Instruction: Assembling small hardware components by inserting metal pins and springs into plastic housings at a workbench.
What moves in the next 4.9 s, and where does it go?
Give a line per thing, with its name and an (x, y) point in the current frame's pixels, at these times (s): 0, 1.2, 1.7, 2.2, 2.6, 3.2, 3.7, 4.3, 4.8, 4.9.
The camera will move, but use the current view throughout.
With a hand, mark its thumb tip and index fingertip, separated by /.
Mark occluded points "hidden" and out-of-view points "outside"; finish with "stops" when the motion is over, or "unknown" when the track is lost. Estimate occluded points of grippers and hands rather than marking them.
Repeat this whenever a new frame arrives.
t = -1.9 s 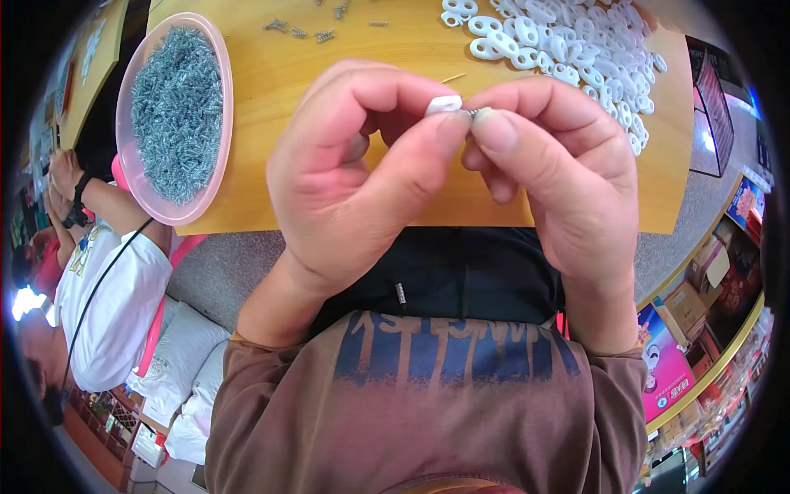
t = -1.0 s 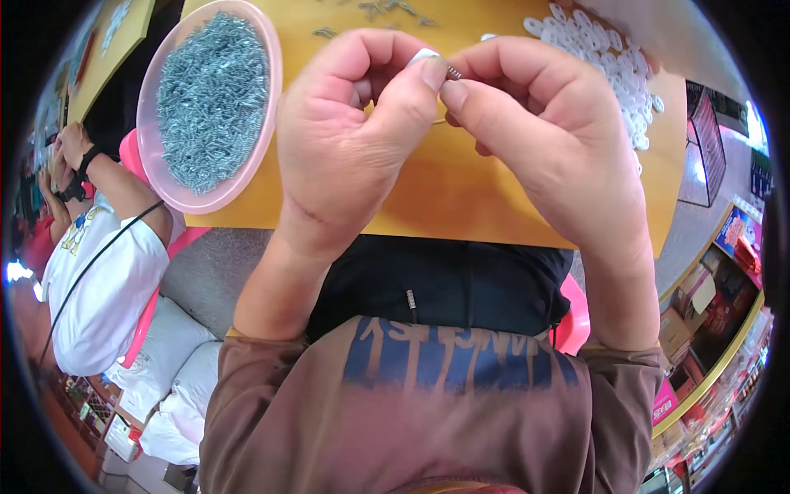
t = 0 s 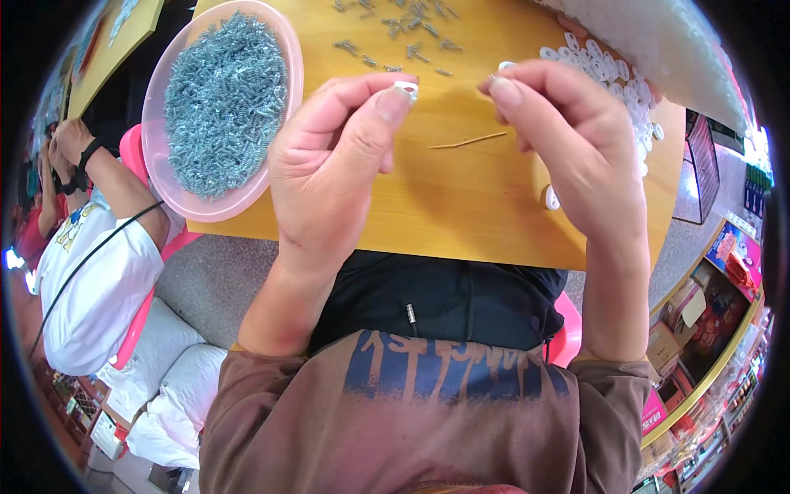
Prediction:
small white plastic cord-lock plunger: (406, 90) (517, 158) (519, 159) (521, 166) (519, 169) (523, 173) (511, 179) stops
small metal coil spring: (491, 79) (517, 168) (514, 168) (521, 175) (518, 177) (524, 183) (528, 186) (533, 190) (515, 182) (511, 181)
left hand: (389, 100)/(402, 80) (488, 153)/(506, 145) (498, 158)/(508, 152) (496, 164)/(511, 159) (492, 167)/(508, 163) (496, 171)/(500, 168) (491, 193)/(487, 195) (505, 176)/(505, 186) (508, 190)/(503, 191) (503, 173)/(502, 186)
right hand: (509, 93)/(501, 96) (534, 181)/(516, 191) (523, 182)/(517, 179) (534, 189)/(518, 189) (528, 190)/(514, 188) (538, 195)/(517, 196) (530, 197)/(520, 207) (540, 206)/(543, 177) (526, 197)/(533, 189) (523, 187)/(529, 179)

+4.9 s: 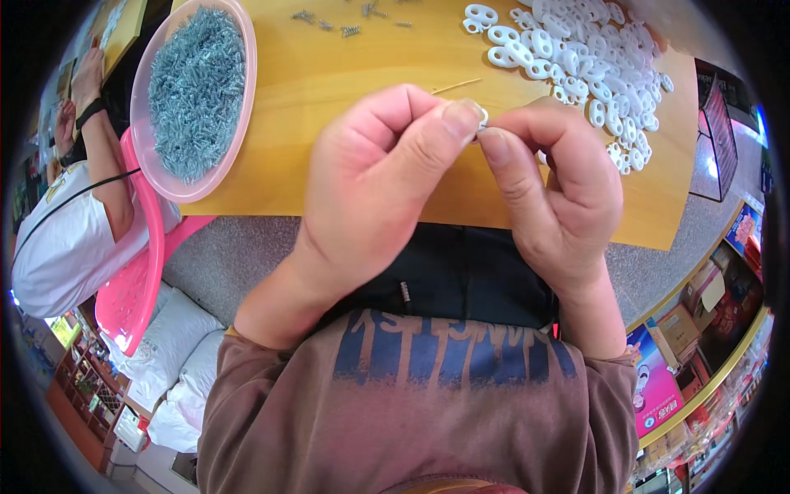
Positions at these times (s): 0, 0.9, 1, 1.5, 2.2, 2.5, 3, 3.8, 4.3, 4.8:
small white plastic cord-lock plunger: (481, 119) (507, 149) (508, 150) (498, 137) (426, 108) (428, 98) (446, 108) (510, 115) (527, 119) (523, 120)
small metal coil spring: (481, 127) (511, 152) (511, 154) (516, 145) (433, 112) (433, 100) (455, 113) (534, 141) (557, 148) (553, 148)
white oval two-hole cord-lock housing: hidden hidden hidden hidden (551, 150) (551, 150) (547, 139) (582, 137) (564, 133) (561, 148)
left hand: (461, 114)/(466, 132) (479, 124)/(489, 151) (483, 135)/(487, 157) (474, 125)/(487, 142) (404, 96)/(436, 128) (401, 79)/(436, 111) (418, 89)/(448, 121) (498, 129)/(498, 120) (528, 125)/(535, 132) (530, 128)/(540, 130)
right hand: (496, 133)/(503, 124) (525, 168)/(533, 147) (522, 168)/(530, 148) (514, 169)/(524, 136) (647, 161)/(652, 144) (597, 167)/(610, 153) (565, 156)/(566, 125) (613, 140)/(581, 106) (603, 140)/(555, 88) (602, 153)/(562, 106)

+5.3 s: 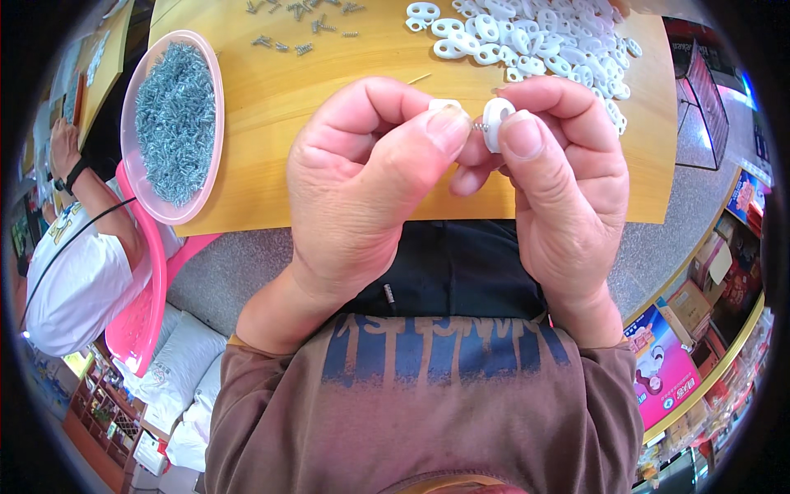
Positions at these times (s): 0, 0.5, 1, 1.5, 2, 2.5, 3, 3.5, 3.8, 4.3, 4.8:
small white plastic cord-lock plunger: (444, 107) (452, 111) (463, 110) (472, 137) (480, 142) (478, 153) (478, 166) (483, 178) (481, 181) (485, 182) (487, 192)
white oval two-hole cord-lock housing: (497, 125) (491, 120) (493, 119) (495, 127) (502, 135) (495, 138) (493, 147) (495, 156) (489, 156) (493, 157) (492, 162)
left hand: (448, 119)/(458, 123) (461, 124)/(468, 127) (444, 117)/(464, 110) (450, 136)/(464, 150) (475, 153)/(479, 162) (469, 175)/(473, 166) (465, 188)/(456, 128) (475, 214)/(468, 120) (479, 211)/(473, 117) (475, 225)/(476, 124) (463, 209)/(471, 133)
right hand: (533, 120)/(504, 89) (524, 119)/(504, 88) (530, 143)/(505, 86) (531, 139)/(502, 91) (548, 146)/(513, 96) (540, 138)/(495, 102) (535, 149)/(502, 116) (539, 162)/(509, 127) (529, 175)/(502, 140) (523, 205)/(504, 124) (514, 214)/(499, 125)

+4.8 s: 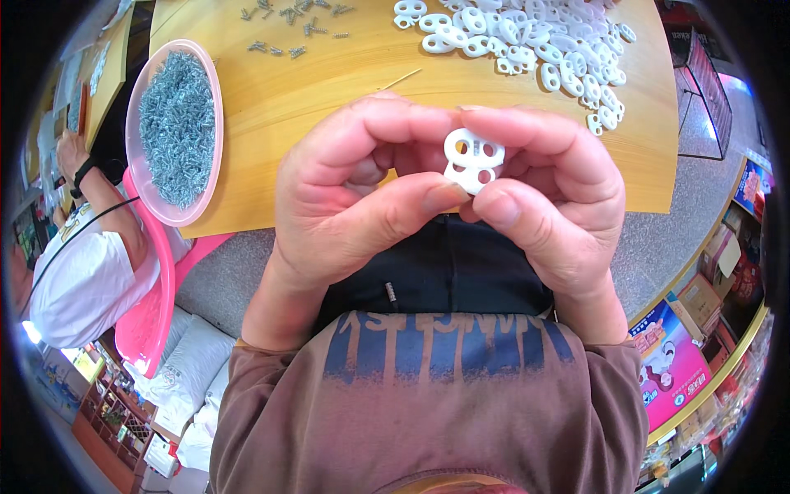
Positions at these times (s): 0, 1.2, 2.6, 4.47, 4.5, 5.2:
small white plastic cord-lock plunger: (469, 178) (459, 187) (454, 203) (467, 182) (468, 180) (492, 175)
white oval two-hole cord-lock housing: (474, 148) (464, 168) (459, 186) (468, 164) (468, 161) (490, 156)
left hand: (446, 196)/(450, 120) (439, 206)/(441, 148) (443, 217)/(449, 145) (450, 191)/(455, 131) (451, 189)/(454, 129) (487, 199)/(471, 121)
right hand: (497, 198)/(479, 111) (478, 204)/(467, 140) (451, 230)/(461, 171) (475, 207)/(483, 136) (478, 208)/(484, 133) (523, 182)/(492, 120)

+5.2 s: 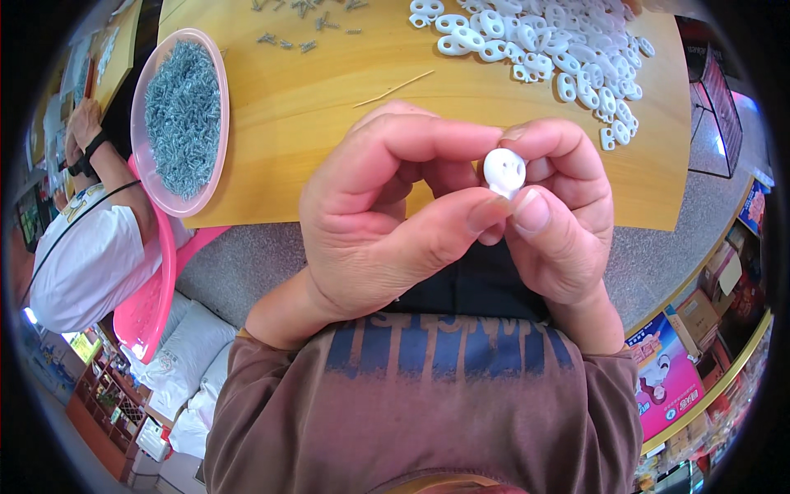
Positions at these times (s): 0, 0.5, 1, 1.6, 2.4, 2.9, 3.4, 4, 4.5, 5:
small white plastic cord-lock plunger: (504, 189) (503, 186) (498, 194) (480, 206) (484, 433) (507, 445) (529, 360) (562, 192) (591, 197) (598, 174)
white oval two-hole cord-lock housing: (504, 169) (505, 164) (502, 173) (486, 185) (490, 428) (516, 440) (540, 341) (568, 169) (598, 176) (601, 152)
thin wooden toothpick: (394, 90) (394, 90) (394, 90) (394, 90) (394, 90) (394, 90) (394, 90) (394, 90) (445, 62) (530, 85)
left hand: (497, 214)/(486, 131) (490, 198)/(486, 134) (474, 200)/(484, 155) (454, 209)/(467, 163) (463, 427)/(480, 410) (490, 446)/(510, 422) (501, 372)/(527, 294) (362, 106)/(362, 82) (375, 90)/(373, 86) (423, 85)/(436, 61)
right hand: (535, 199)/(507, 130) (536, 203)/(521, 128) (508, 220)/(526, 149) (493, 237)/(513, 161) (503, 445)/(520, 426) (527, 454)/(544, 428) (585, 355)/(567, 305) (595, 197)/(583, 134) (627, 207)/(607, 140) (629, 176)/(603, 118)

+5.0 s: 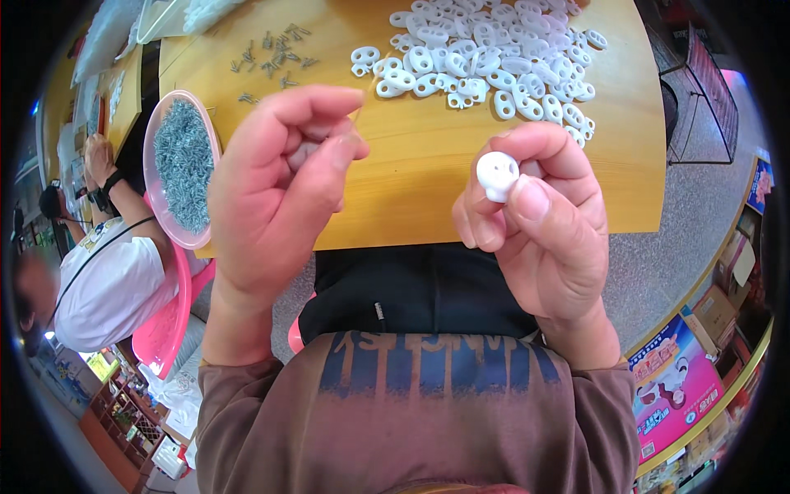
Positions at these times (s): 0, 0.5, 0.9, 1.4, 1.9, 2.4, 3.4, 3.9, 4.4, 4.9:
small white plastic cord-lock plunger: (496, 193) (490, 198) (484, 196) (486, 198) (477, 204) (480, 217) (473, 220) (471, 206) hidden hidden
white oval two-hole cord-lock housing: (497, 170) (495, 178) (491, 179) (493, 180) (484, 185) (490, 197) (496, 217) (494, 210) (476, 222) (491, 216)
thin wooden toothpick: (392, 138) (455, 185) (443, 180) (465, 184) (458, 186) (455, 184) (484, 224) (490, 222) (467, 229) (484, 230)
left hand: (339, 142)/(347, 118) (366, 188)/(397, 176) (364, 185)/(394, 174) (403, 204)/(427, 186) (408, 192)/(419, 184) (407, 177)/(418, 171) (387, 233)/(418, 220) (398, 241)/(453, 230) (396, 224)/(426, 217) (395, 233)/(430, 226)
right hand: (531, 188)/(501, 135) (520, 205)/(510, 143) (495, 216)/(511, 153) (503, 212)/(510, 153) (500, 210)/(496, 158) (519, 208)/(468, 150) (497, 276)/(500, 170) (490, 272)/(506, 173) (470, 269)/(473, 188) (490, 271)/(498, 185)

